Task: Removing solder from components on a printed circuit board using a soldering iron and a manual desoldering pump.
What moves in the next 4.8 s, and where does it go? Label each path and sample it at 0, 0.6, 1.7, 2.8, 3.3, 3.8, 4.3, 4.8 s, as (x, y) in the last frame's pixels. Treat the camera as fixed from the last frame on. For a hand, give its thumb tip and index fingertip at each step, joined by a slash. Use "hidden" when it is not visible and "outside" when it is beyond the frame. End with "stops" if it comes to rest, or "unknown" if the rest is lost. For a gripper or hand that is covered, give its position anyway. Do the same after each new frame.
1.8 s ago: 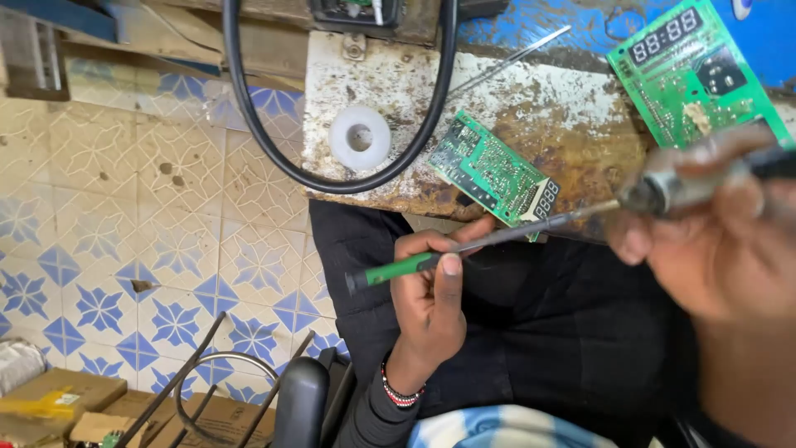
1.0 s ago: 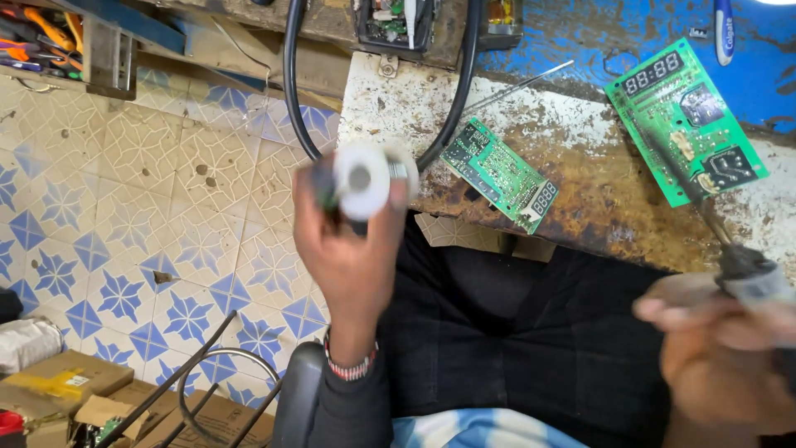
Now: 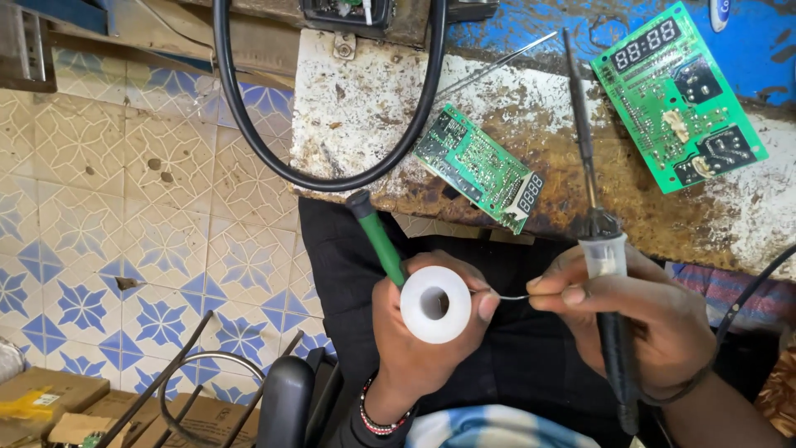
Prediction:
soldering iron: (599, 227) (690, 140) (709, 262) (617, 226) (613, 229) (611, 231) (612, 233) (619, 229)
green-handled screwdriver: (391, 261) (389, 215) (355, 209) (387, 188) (406, 198) (407, 197) (277, 152) (292, 98)
white solder wire spool: (435, 304) (435, 232) (404, 240) (424, 223) (438, 239) (438, 240) (341, 188) (340, 114)
small green circuit board with display: (480, 168) (475, 163) (485, 188) (490, 195) stops
left hand: (497, 297)/(479, 293) (474, 217)/(461, 221) (455, 232)/(444, 228) (451, 243)/(457, 202) (457, 250)/(461, 208) (461, 247)/(458, 216) (408, 192)/(368, 183) (398, 126)/(327, 102)
right hand: (541, 309)/(561, 287) (737, 159)/(713, 96) (760, 298)/(717, 277) (673, 226)/(647, 219) (669, 228)/(646, 224) (671, 233)/(648, 229) (670, 231)/(646, 229) (678, 224)/(652, 225)

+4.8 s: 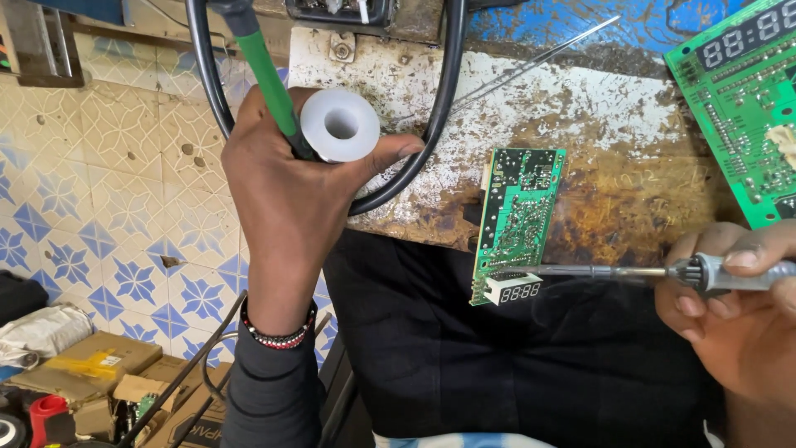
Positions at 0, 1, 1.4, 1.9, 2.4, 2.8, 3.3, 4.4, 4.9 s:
soldering iron: (689, 273) (681, 272) (703, 275) (617, 285) (723, 249) (721, 246) (718, 247) (690, 261) (661, 268)
green-handled screwdriver: (280, 109) (193, 225) (277, 329) (394, 347) (468, 351) (475, 333) (481, 339) (489, 362) (468, 361)
small green circuit board with display: (517, 225) (517, 225) (517, 225) (517, 225) (574, 216) (579, 209) (576, 211) (557, 216) (535, 220)
left hand: (408, 136)/(323, 110) (221, 240)/(269, 218) (315, 307)/(334, 289) (427, 329)/(432, 302) (518, 339)/(528, 295) (534, 324)/(523, 284) (537, 333)/(518, 291) (532, 334)/(518, 319) (521, 324)/(505, 325)
right hand: (779, 277)/(738, 272) (768, 278)/(733, 270) outside/(752, 273) (517, 321)/(537, 316) (594, 296)/(633, 284) (592, 297)/(630, 284) (587, 297)/(624, 284) (580, 311)/(606, 298) (577, 310)/(591, 299)

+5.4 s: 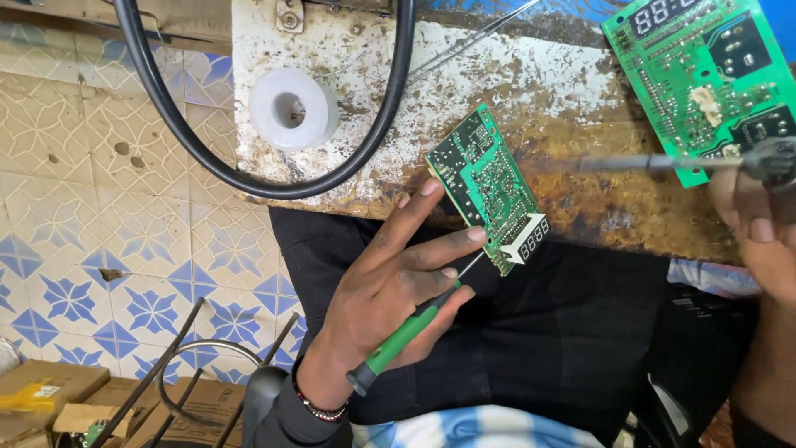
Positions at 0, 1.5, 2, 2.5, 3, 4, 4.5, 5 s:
soldering iron: (769, 162) (734, 189) (699, 181) (640, 169) (584, 129) (563, 127) (561, 131) (574, 131)
green-handled screwdriver: (415, 325) (386, 282) (361, 281) (311, 285) (302, 281) (308, 292) (316, 296) (315, 297)
small green circuit board with display: (489, 189) (490, 171) (465, 170) (409, 173) (405, 172) (410, 174) stops
left hand: (467, 288)/(457, 281) (450, 267)/(427, 253) (424, 263)/(407, 256) (372, 261)/(358, 254) (365, 258)/(351, 253) (374, 267)/(351, 259) (378, 277)/(356, 265) (376, 276)/(352, 268)
right hand: (793, 204)/outside (718, 228)/(731, 245) unknown

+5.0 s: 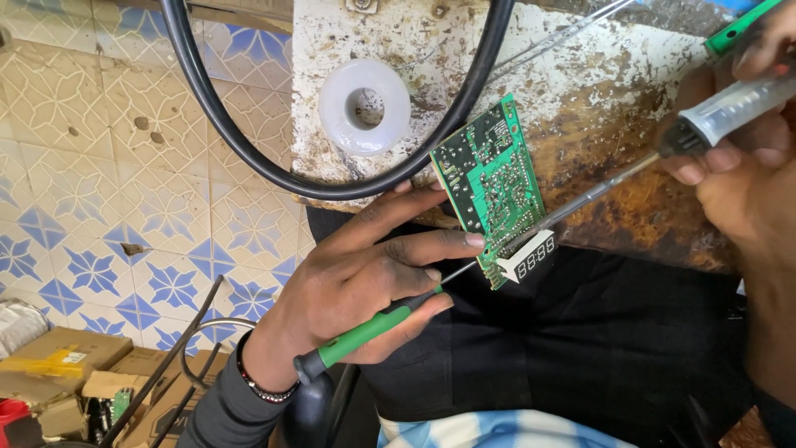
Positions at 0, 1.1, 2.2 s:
right hand: (780, 75)/(756, 110) (787, 77)/(748, 148) outside/(739, 99)

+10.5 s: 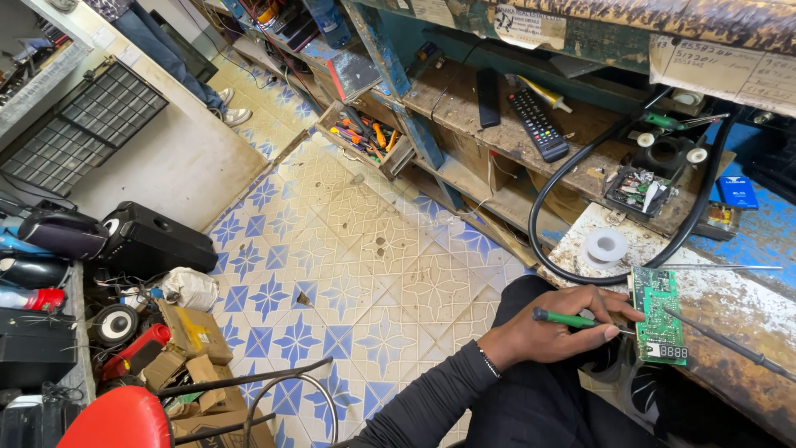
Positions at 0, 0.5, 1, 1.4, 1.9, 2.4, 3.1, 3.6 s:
soldering iron: hidden hidden hidden outside (776, 311) (769, 307) (769, 310) (771, 313)
small green circuit board with display: (659, 315) (659, 313) (658, 307) (666, 295) (662, 288) stops
left hand: (611, 332)/(604, 329) (612, 331)/(608, 330) (619, 326)/(612, 329) (626, 319)/(613, 318) (625, 312)/(613, 314) stops

